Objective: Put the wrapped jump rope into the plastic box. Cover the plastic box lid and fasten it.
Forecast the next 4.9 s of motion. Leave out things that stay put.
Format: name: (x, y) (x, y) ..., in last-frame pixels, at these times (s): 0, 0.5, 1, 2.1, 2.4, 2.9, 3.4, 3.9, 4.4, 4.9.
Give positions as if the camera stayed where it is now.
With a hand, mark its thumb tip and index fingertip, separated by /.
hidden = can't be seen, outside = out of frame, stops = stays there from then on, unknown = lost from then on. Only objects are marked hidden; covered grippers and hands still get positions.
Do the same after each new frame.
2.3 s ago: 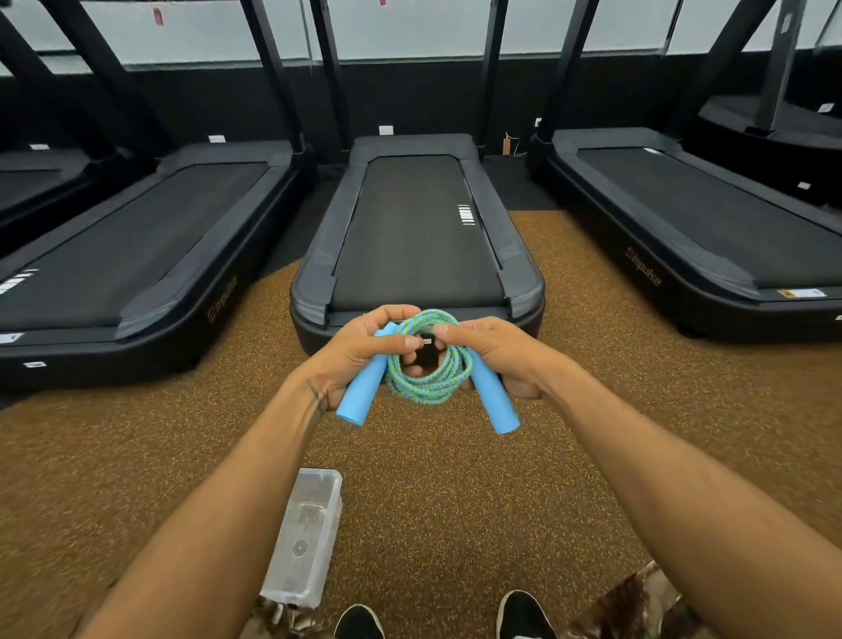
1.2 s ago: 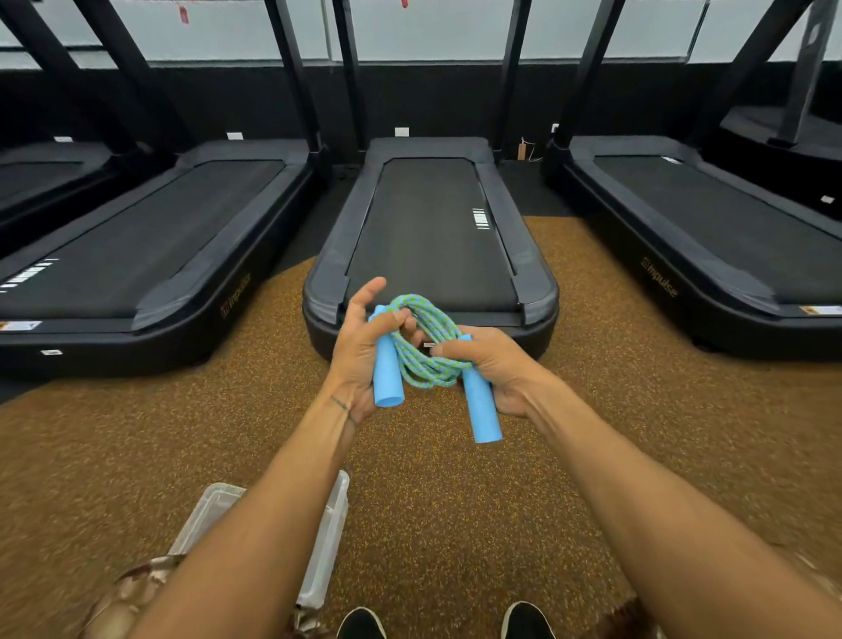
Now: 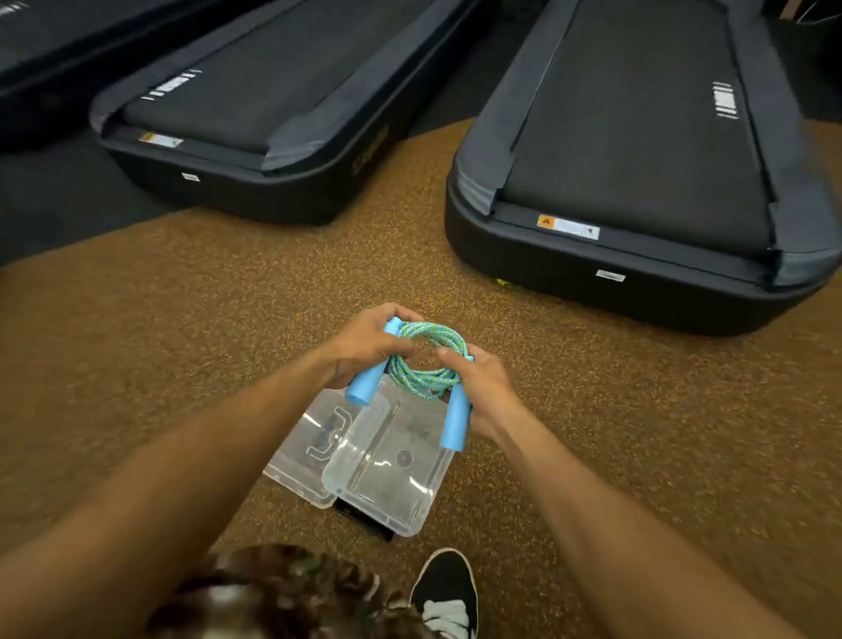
green jump rope with blue handles: (424, 365) (409, 413) (404, 426) (413, 462) (413, 455) (405, 446) stops
clear plastic lid with black handle: (320, 441) (320, 441) (320, 441) (320, 441) (320, 441) (320, 441) (320, 441) (320, 441) (320, 441) (307, 418)
left hand: (409, 356)/(419, 328) (398, 406)/(386, 380) (395, 413)/(390, 393) (390, 440)/(397, 415) (386, 443)/(397, 419) (387, 459)/(389, 443) (389, 456)/(399, 427) (335, 396)/(336, 391) (296, 384)/(293, 375) (304, 391)/(304, 400)
right hand: (434, 354)/(432, 350) (415, 402)/(428, 386) (412, 420)/(412, 408) (412, 445)/(403, 444) (424, 424)/(425, 423) (424, 430)/(424, 431) (419, 427)/(416, 429) (374, 374)/(363, 372) (354, 373)/(349, 365) (348, 391)/(350, 379)

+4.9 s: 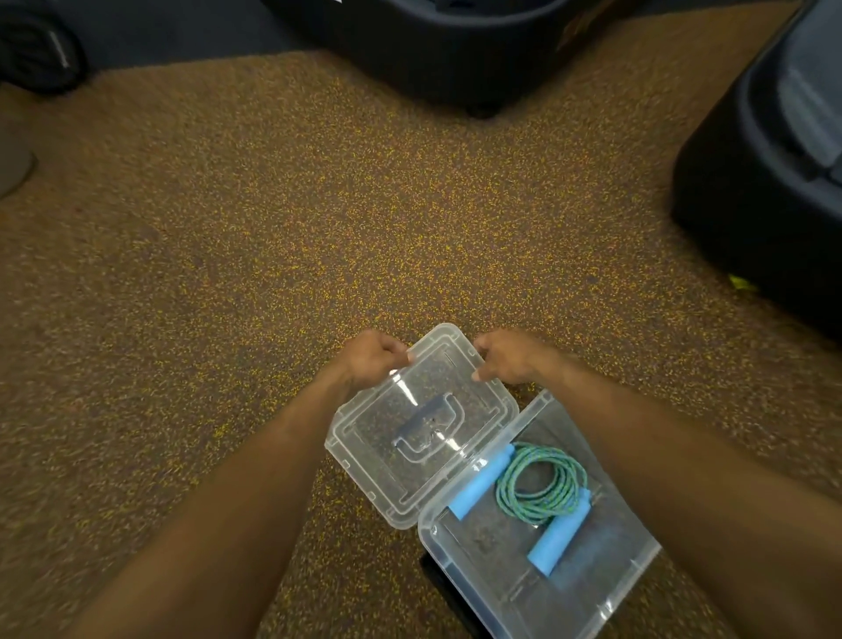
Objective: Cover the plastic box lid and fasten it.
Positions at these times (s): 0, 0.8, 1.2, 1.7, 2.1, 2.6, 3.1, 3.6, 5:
clear plastic lid with black handle: (422, 424) (455, 396) (494, 454) (538, 515) (550, 528) (561, 532) (551, 526) (554, 528) (559, 530)
left hand: (413, 358)/(408, 369) (506, 383)/(493, 367) (535, 356)/(518, 361) (524, 428)/(521, 416) (545, 441)/(531, 416) (524, 428)/(532, 406) (527, 431)/(526, 413) (573, 482)/(581, 435) (631, 587)/(633, 473)
right hand: (470, 376)/(472, 356) (543, 302)/(527, 331) (574, 376)/(558, 370) (630, 436)/(606, 412) (646, 454)/(618, 426) (653, 464)/(627, 432) (639, 464)/(623, 427) (644, 438)/(639, 448) (642, 444)/(631, 420)

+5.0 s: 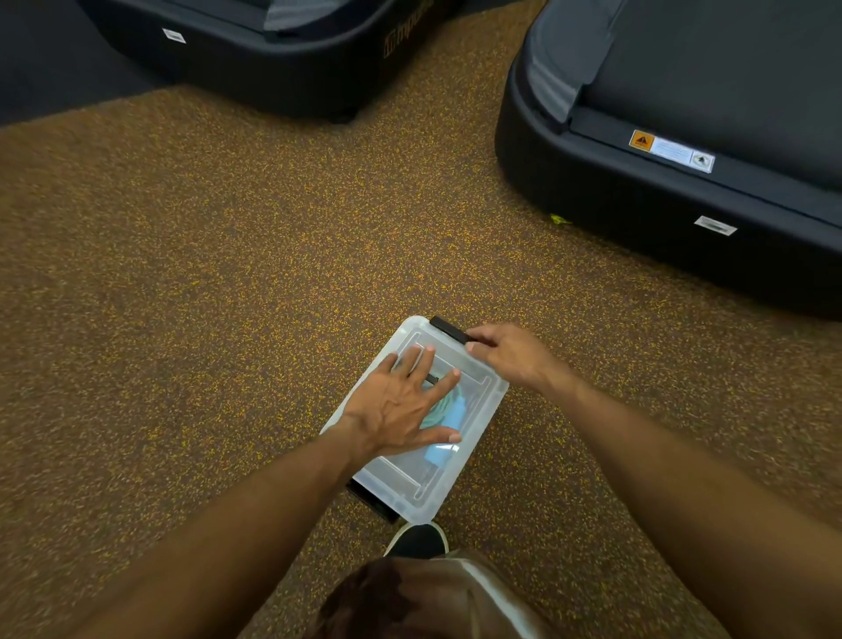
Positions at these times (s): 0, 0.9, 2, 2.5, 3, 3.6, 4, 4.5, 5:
left hand: (460, 435)/(461, 365) (462, 440)/(461, 364) (401, 443)/(402, 392) (325, 459)/(330, 421) (295, 464)/(311, 458) (286, 465)/(333, 477) (285, 468)/(341, 478) (289, 464)/(345, 481) (357, 519)/(340, 464)
right hand: (464, 343)/(464, 332) (476, 348)/(467, 328) (432, 455)/(428, 395) (396, 502)/(387, 443) (389, 503)/(366, 463) (424, 487)/(377, 461) (424, 490)/(375, 463) (422, 498)/(376, 465) (427, 496)/(376, 467)

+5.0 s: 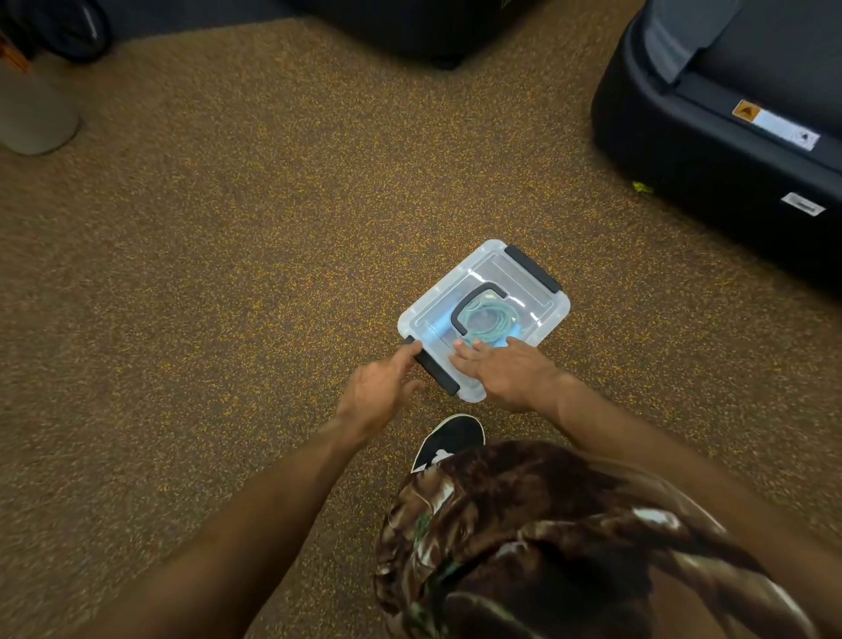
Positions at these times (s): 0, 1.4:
left hand: (424, 384)/(417, 340) (448, 378)/(462, 324)

